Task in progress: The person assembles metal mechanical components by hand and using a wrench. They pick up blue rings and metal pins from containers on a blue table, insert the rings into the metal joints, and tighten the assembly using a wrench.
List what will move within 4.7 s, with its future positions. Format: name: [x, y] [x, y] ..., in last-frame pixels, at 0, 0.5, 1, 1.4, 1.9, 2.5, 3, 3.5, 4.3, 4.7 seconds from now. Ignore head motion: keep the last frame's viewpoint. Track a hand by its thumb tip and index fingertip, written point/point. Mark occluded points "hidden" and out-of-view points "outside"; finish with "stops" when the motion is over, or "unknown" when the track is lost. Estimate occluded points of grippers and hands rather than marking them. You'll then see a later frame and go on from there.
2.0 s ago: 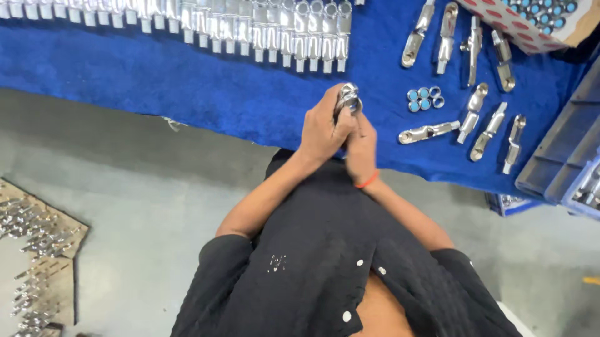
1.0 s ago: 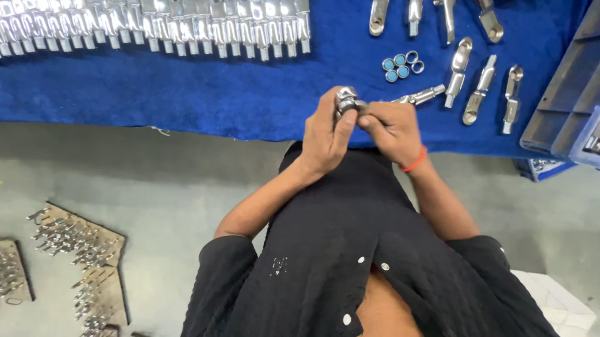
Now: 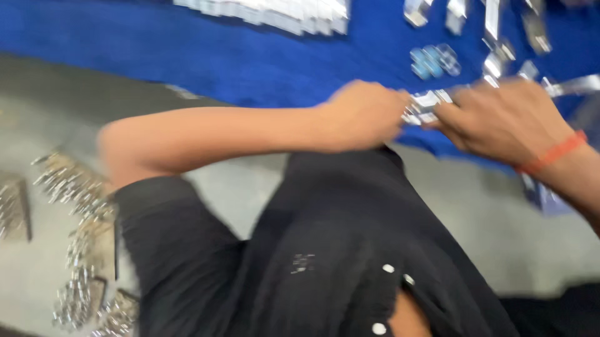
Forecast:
steel open-ended wrench: [506, 97] [458, 54] [457, 78] [456, 97] [468, 98] [483, 76] [416, 94] [365, 77] [381, 70] [381, 70]
chrome tap body: [403, 110] [381, 75] [368, 75] [338, 70] [365, 63] [388, 89] [360, 95] [329, 43] outside outside
left hand: [395, 128]/[393, 110] [393, 93]/[385, 67] [378, 88]/[370, 68] [352, 85]/[352, 51] [356, 93]/[384, 45] [383, 120]/[387, 88] [367, 117]/[363, 98] [336, 55]/[334, 39] [356, 23]/[362, 2] [307, 39]/[316, 32]
right hand: [440, 127]/[466, 120] [424, 64]/[425, 55] [429, 67]/[429, 73] [481, 73]/[453, 95] [432, 95]/[444, 98] [413, 107]/[455, 93] [378, 109]/[402, 107] [376, 59]/[364, 83] outside outside

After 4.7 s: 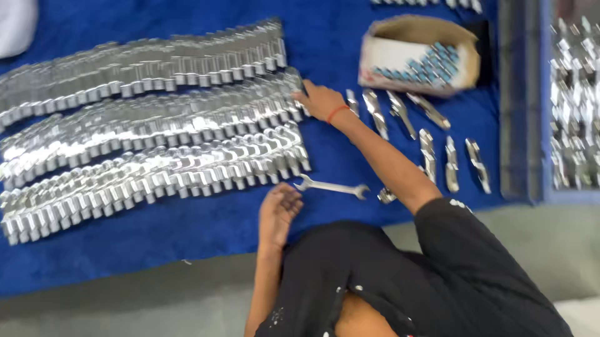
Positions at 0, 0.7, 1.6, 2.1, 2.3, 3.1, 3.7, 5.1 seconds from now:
chrome tap body: [299, 93] [315, 112] stops
chrome tap body: [353, 105] [315, 210] [351, 188] [349, 182] [348, 196] [350, 215] stops
metal ring with blue insert: hidden hidden [380, 161] [361, 186] [353, 190] [360, 196] stops
left hand: [280, 195]/[285, 187] [317, 196]/[333, 190] [363, 203]/[362, 200] [354, 197]/[354, 185] [340, 198]/[351, 199] [344, 195]/[361, 204] [347, 199]/[363, 206] [350, 204]/[353, 190]
right hand: [303, 93]/[313, 86] [354, 158]/[346, 148] [387, 165]/[382, 153] [364, 193]/[359, 178] [358, 196]/[353, 182] [362, 204]/[365, 191] [363, 204]/[363, 195] [358, 197]/[358, 198]

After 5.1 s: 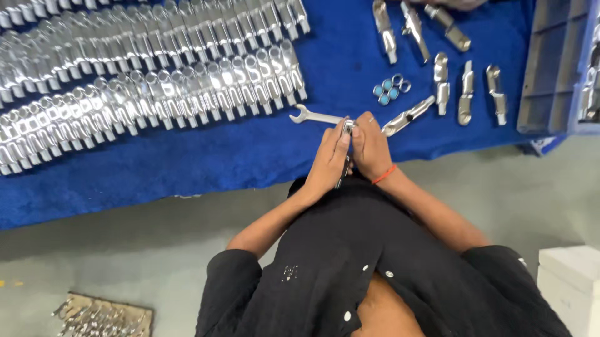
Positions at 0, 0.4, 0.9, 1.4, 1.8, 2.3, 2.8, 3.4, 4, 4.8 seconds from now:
chrome tap body: [345, 153] [338, 138] [345, 133] [339, 141] [336, 143] [327, 137] stops
metal ring with blue insert: [353, 126] [347, 121] [340, 115] [334, 109] [335, 113] [326, 107] stops
left hand: [346, 138]/[350, 122] [345, 144]/[336, 118] [339, 112]/[347, 104] [330, 126]/[326, 109] [329, 129]/[330, 110] [325, 126]/[322, 101] [326, 129]/[318, 101] [326, 126]/[325, 99] [325, 128]/[316, 99] [327, 129]/[315, 98]
right hand: [356, 129]/[355, 131] [347, 117]/[350, 118] [345, 91]/[351, 100] [338, 113]/[336, 107] [340, 122]/[338, 106] [332, 119]/[331, 106] [333, 121]/[332, 101] [335, 115]/[336, 105] [333, 118]/[332, 102] [332, 121]/[332, 102]

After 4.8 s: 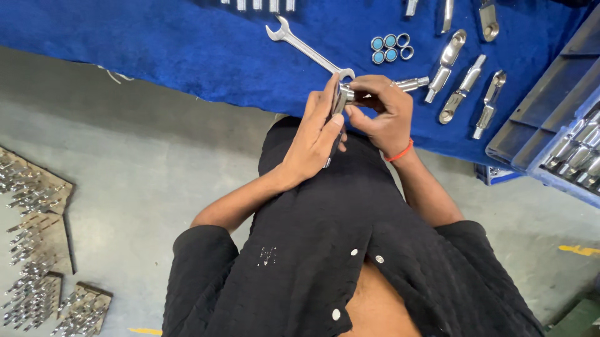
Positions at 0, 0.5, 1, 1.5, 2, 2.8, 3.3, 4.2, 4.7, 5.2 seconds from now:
steel open-ended wrench: [310, 51] [310, 51] [310, 51] [310, 51] [310, 51] [310, 51] [297, 53] [336, 106] [371, 105] [388, 93]
chrome tap body: [335, 124] [332, 127] [343, 110] [345, 91] [332, 95] [304, 101] [289, 101] [296, 103] [302, 101] [322, 108]
metal ring with blue insert: [348, 93] [345, 90] [353, 64] [360, 40] [339, 54] [313, 63] [296, 69] [307, 74] [314, 76] [333, 107]
left hand: [338, 117]/[339, 74] [334, 109]/[341, 78] [348, 105]/[335, 57] [350, 83]/[342, 43] [331, 85]/[326, 55] [301, 66]/[316, 65] [276, 76]/[297, 71] [308, 110]/[312, 73] [312, 118]/[318, 82] [323, 125]/[320, 105]
right hand: [345, 107]/[355, 85] [341, 105]/[351, 89] [359, 66]/[356, 51] [371, 29]/[361, 50] [348, 45]/[343, 63] [320, 67]/[316, 59] [315, 58]/[318, 50] [352, 99]/[354, 107] [361, 102]/[365, 111] [375, 101]/[407, 93]

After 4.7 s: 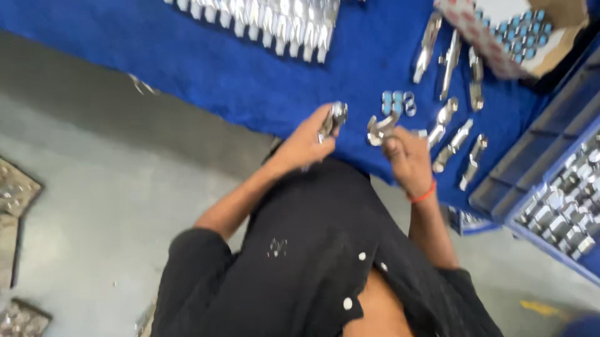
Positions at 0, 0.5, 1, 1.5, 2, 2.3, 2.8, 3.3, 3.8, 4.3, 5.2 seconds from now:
steel open-ended wrench: [398, 142] [420, 134] [417, 137] [359, 146] [453, 139] [457, 131] [362, 134] [458, 155] [468, 155] [435, 143] [506, 147]
chrome tap body: [327, 131] [348, 139] [353, 137] [350, 122] [366, 132] [371, 138] [358, 109] [383, 140] [386, 149] [385, 136] [402, 142]
metal ring with blue insert: [342, 111] [358, 140] [365, 139] [359, 113] [373, 138] [370, 123] [366, 100] [390, 145] hidden hidden hidden
left hand: [334, 147]/[344, 117] [347, 154]/[346, 136] [358, 153]/[347, 136] [364, 128]/[360, 104] [368, 150]/[359, 127] [372, 157]/[366, 133] [372, 112]/[365, 91] [384, 157]/[386, 129] [383, 168]/[380, 141] [383, 149]/[378, 130] [400, 156]/[394, 136]
right hand: [381, 140]/[381, 149] [397, 141]/[424, 139] [398, 140]/[415, 140] [362, 149]/[350, 156] [418, 143]/[425, 133] [417, 144]/[434, 138] [372, 129]/[358, 133] [423, 157]/[443, 160] [424, 162]/[448, 160] [412, 143]/[414, 145] [443, 154]/[475, 154]

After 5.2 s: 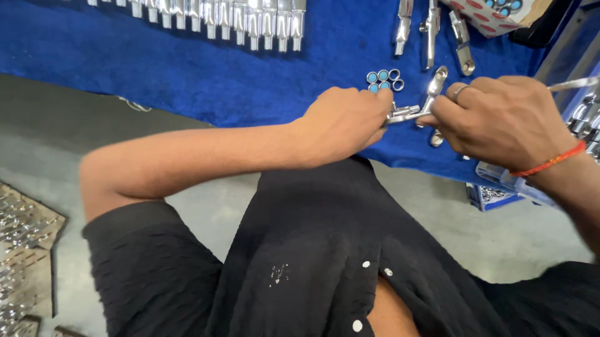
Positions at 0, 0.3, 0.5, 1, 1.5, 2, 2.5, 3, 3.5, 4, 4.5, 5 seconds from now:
steel open-ended wrench: [489, 102] [441, 104] [363, 115] [424, 110] [467, 94] [456, 86] [452, 94] [439, 102] [519, 185] [428, 148] [444, 113] [450, 103]
chrome tap body: [382, 112] [365, 113] [348, 89] [349, 98] [367, 111] [367, 111] [360, 115] [357, 126] [353, 96] [355, 98] [361, 119] [362, 119]
metal ring with blue insert: hidden hidden [356, 83] [359, 95] hidden hidden hidden hidden [364, 87] [362, 91] [368, 123] hidden
left hand: [382, 128]/[374, 108] [367, 128]/[356, 109] [359, 92]/[352, 79] [367, 124]/[352, 90] [369, 128]/[358, 105] [369, 132]/[355, 109] [365, 134]/[354, 108] [361, 137]/[352, 114] [357, 118]/[363, 77] [347, 117]/[359, 86] [360, 138]/[358, 114] [361, 141]/[350, 125]
right hand: [426, 119]/[459, 114] [404, 114]/[422, 115] [364, 103]/[353, 117] [396, 114]/[408, 114] [412, 108]/[447, 108] [399, 113]/[433, 109] [406, 114]/[438, 109] [401, 117]/[418, 115] [484, 168]/[477, 167] [404, 130]/[400, 131] [405, 125]/[434, 123] [400, 127]/[432, 121]

